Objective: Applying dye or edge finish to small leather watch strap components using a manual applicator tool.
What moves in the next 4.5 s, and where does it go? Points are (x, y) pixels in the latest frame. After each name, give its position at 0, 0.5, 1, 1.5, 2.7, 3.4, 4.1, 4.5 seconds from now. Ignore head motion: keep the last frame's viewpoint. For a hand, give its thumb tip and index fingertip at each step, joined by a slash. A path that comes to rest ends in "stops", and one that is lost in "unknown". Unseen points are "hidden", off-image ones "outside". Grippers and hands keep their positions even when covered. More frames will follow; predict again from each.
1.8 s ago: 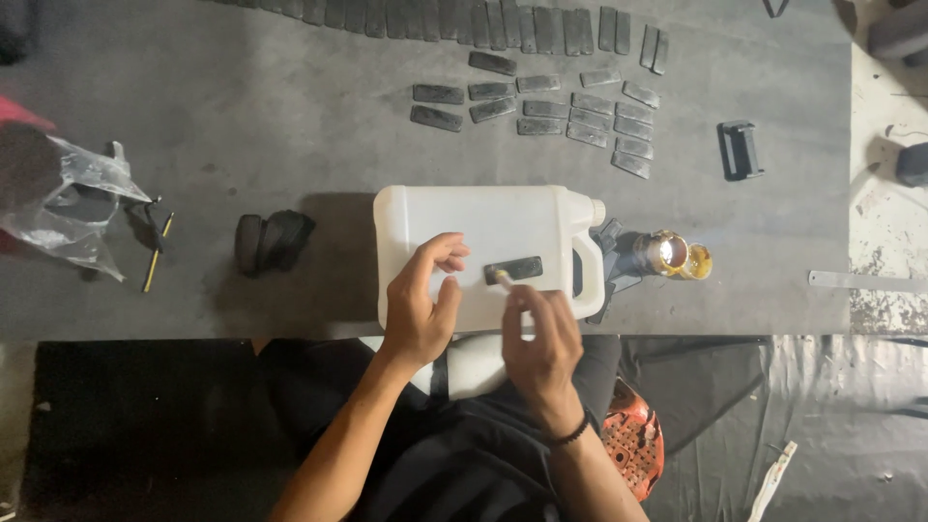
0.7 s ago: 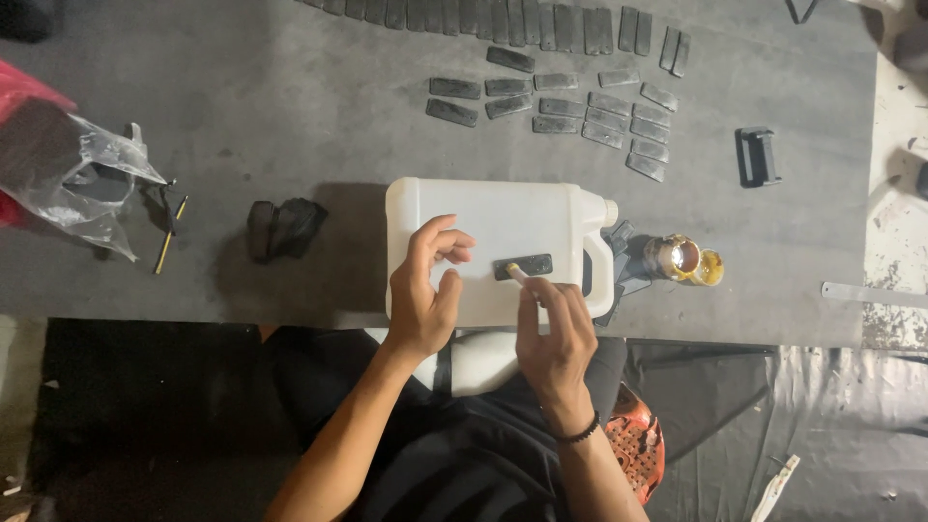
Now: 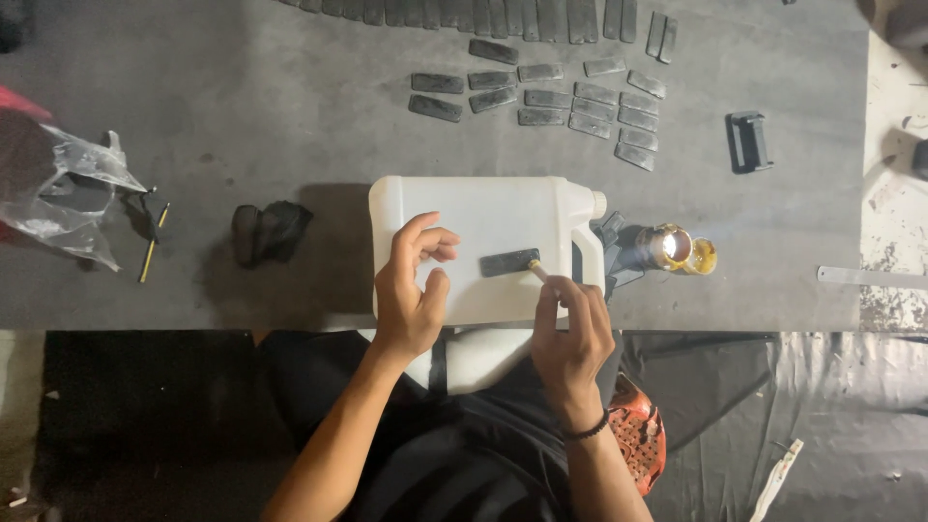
white applicator with yellow tip: (544, 276) (545, 259) (514, 267) (544, 273) (512, 279) (497, 276) (596, 277) (586, 264)
left hand: (434, 276)/(436, 219) (434, 276)/(436, 219) (434, 276)/(436, 219) (433, 277)/(435, 218) (431, 278)/(433, 219) (433, 276)/(433, 218) (432, 271)/(432, 226) (466, 296)/(454, 256)
right hand: (556, 284)/(548, 280) (557, 268)/(553, 261) (525, 281)/(516, 274) (556, 283)/(548, 277) (523, 293)/(516, 289) (506, 286)/(497, 280) (612, 292)/(611, 282) (601, 277)/(600, 263)

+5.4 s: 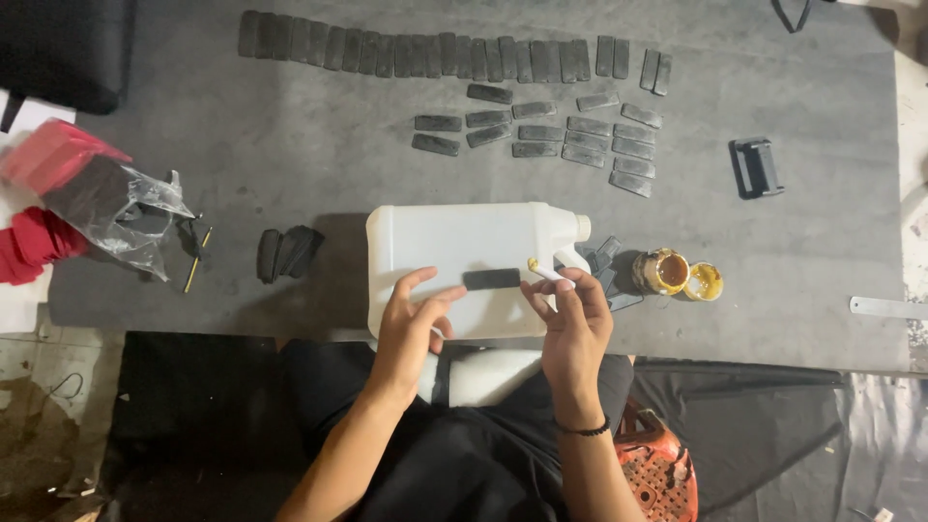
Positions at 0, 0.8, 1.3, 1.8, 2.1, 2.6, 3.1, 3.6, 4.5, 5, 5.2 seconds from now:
white applicator with yellow tip: (548, 273) (545, 273) (551, 269) (531, 234) (532, 234) (533, 241) (533, 239) (534, 253) (446, 312) (473, 317) (485, 318)
black leather strip: (492, 278) (492, 275) (474, 256) (438, 91) stops
black leather strip: hidden hidden hidden hidden hidden hidden hidden hidden (280, 255) (267, 247) (304, 272)
left hand: (445, 299)/(435, 271) (463, 284)/(453, 255) (436, 262)/(424, 233) (412, 91)/(408, 69) (412, 86)/(415, 66) (410, 86)/(414, 64) (397, 79)/(402, 61) (306, 195)/(317, 192) (276, 276)/(252, 258) (254, 275)/(239, 262) (299, 271)/(289, 256)
right hand: (565, 284)/(562, 272) (565, 284)/(560, 271) (567, 282)/(564, 270) (540, 238)/(543, 240) (541, 236)/(539, 236) (544, 247)/(546, 245) (544, 243)/(543, 243) (547, 263)/(547, 255) (456, 317)/(457, 312) (484, 327)/(483, 318) (500, 329)/(495, 322)

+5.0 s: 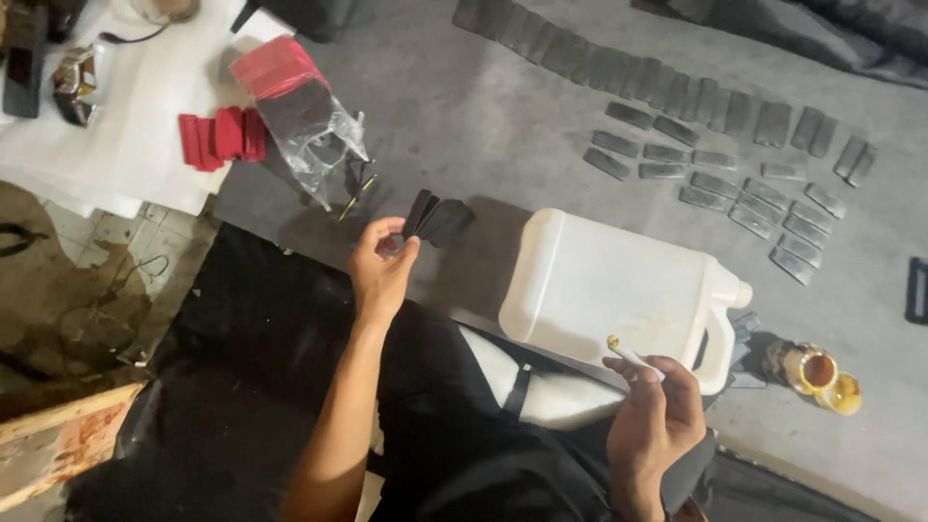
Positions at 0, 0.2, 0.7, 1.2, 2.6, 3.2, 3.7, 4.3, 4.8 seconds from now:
white applicator with yellow tip: (634, 357) (644, 362) (695, 390) (732, 402) (876, 404) (879, 400) (903, 426) outside (671, 333)
black leather strip: hidden hidden (583, 277) (637, 319) (640, 323) stops
black leather strip: (418, 215) (459, 252) (621, 269) (627, 274) stops
left hand: (412, 240)/(403, 223) (473, 253)/(474, 237) (603, 280)/(611, 277) (617, 333)/(627, 324) (609, 304)/(609, 300) (610, 307)/(608, 301) (610, 307)/(613, 301) (617, 311)/(622, 303) (617, 322)/(636, 307)
right hand: (645, 371)/(644, 362) (659, 379)/(654, 369) (713, 407)/(708, 397) (749, 418)/(743, 409) (908, 413)/(888, 410) (885, 413)/(890, 406) (924, 441)/(919, 432) outside (678, 346)/(685, 337)

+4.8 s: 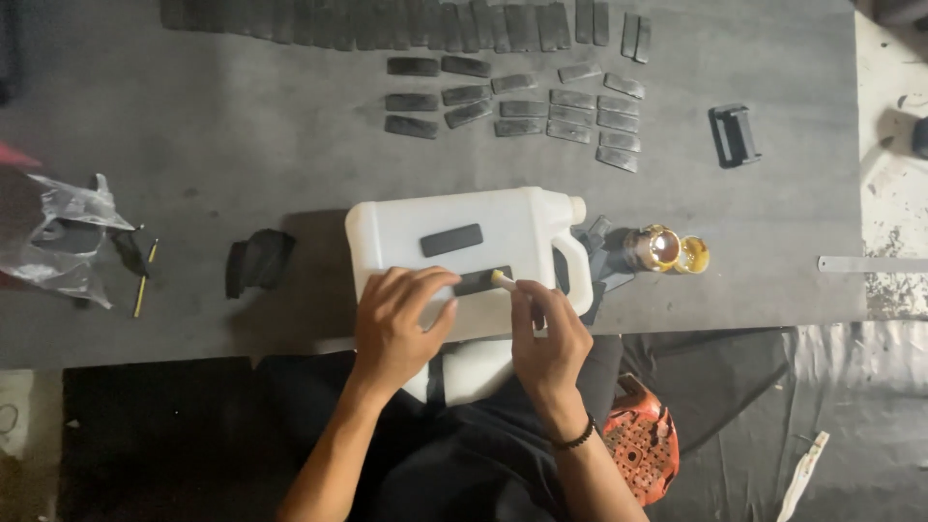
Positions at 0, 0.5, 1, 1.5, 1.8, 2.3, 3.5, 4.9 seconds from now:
white applicator with yellow tip: (508, 283) (509, 285) (480, 282) (471, 291) (464, 290) (472, 281) (528, 289) (518, 279)
black leather strip: (483, 281) (480, 279) (480, 279) (480, 279) (480, 279) (480, 279) (529, 273) (473, 278)
left hand: (452, 296)/(459, 277) (448, 299)/(450, 271) (431, 293)/(439, 263) (407, 295)/(427, 252) (407, 294)/(424, 252) (405, 293)/(423, 251) (409, 299)/(428, 251) (414, 300)/(434, 247)
right hand: (518, 292)/(520, 282) (521, 291)/(515, 287) (488, 292)/(478, 288) (484, 304)/(475, 302) (473, 301)/(463, 297) (484, 289)/(474, 285) (536, 301)/(530, 297) (542, 289)/(537, 280)

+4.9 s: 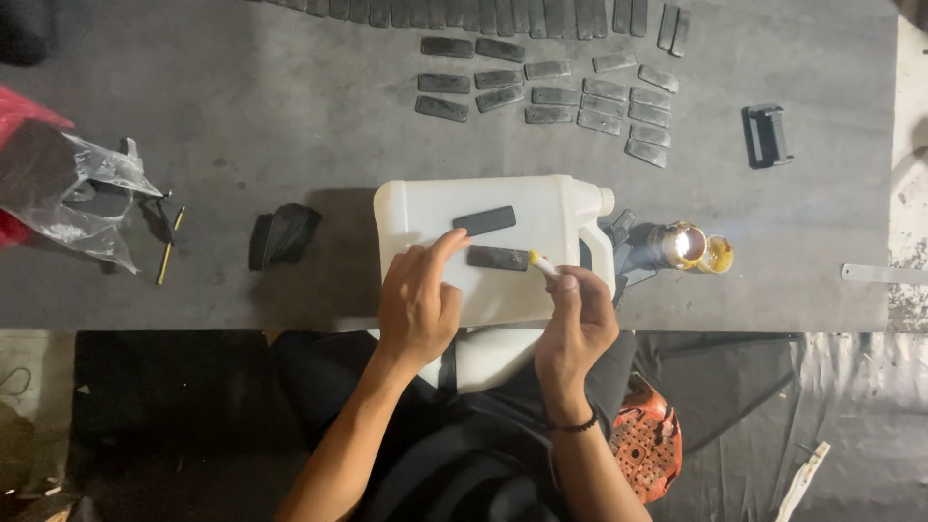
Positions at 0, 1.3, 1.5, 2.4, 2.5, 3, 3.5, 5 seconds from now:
white applicator with yellow tip: (547, 267) (712, 247) (716, 247) (739, 281) (777, 287) (741, 296) (533, 266) (496, 264)
left hand: (440, 282)/(465, 229) (447, 280)/(449, 239) (446, 280)/(450, 238) (451, 281)/(453, 238) (451, 281)/(453, 237) (460, 284)/(473, 238) (455, 282)/(467, 236) (459, 281)/(462, 233)
right hand: (572, 278)/(565, 269) (726, 249)/(722, 251) (728, 249)/(724, 250) (752, 288)/(747, 287) (775, 296)/(787, 288) (766, 311)/(764, 300) (540, 275)/(543, 265) (502, 274)/(495, 267)

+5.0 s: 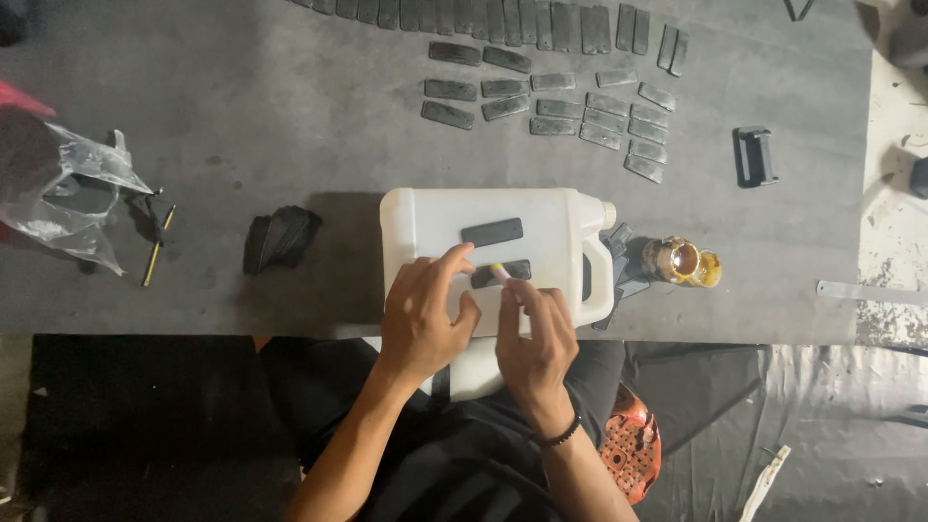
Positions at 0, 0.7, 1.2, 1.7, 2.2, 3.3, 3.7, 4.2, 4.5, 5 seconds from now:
white applicator with yellow tip: (505, 277) (542, 274) (537, 269) (538, 285) (536, 286) (513, 271) (507, 276) (487, 282) (489, 290) (588, 295)
left hand: (465, 292)/(472, 245) (473, 287)/(480, 242) (474, 286)/(479, 242) (473, 285)/(478, 240) (462, 286)/(475, 242) (444, 283)/(465, 240) (429, 288)/(441, 237) (457, 293)/(464, 240) (463, 291)/(471, 243) (463, 294)/(468, 248)
right hand: (510, 287)/(504, 280) (553, 280)/(547, 277) (548, 278)/(542, 274) (549, 292)/(543, 288) (542, 295)/(538, 293) (519, 284)/(513, 278) (516, 287)/(510, 282) (496, 294)/(490, 289) (500, 301)/(494, 296) (606, 306)/(599, 294)

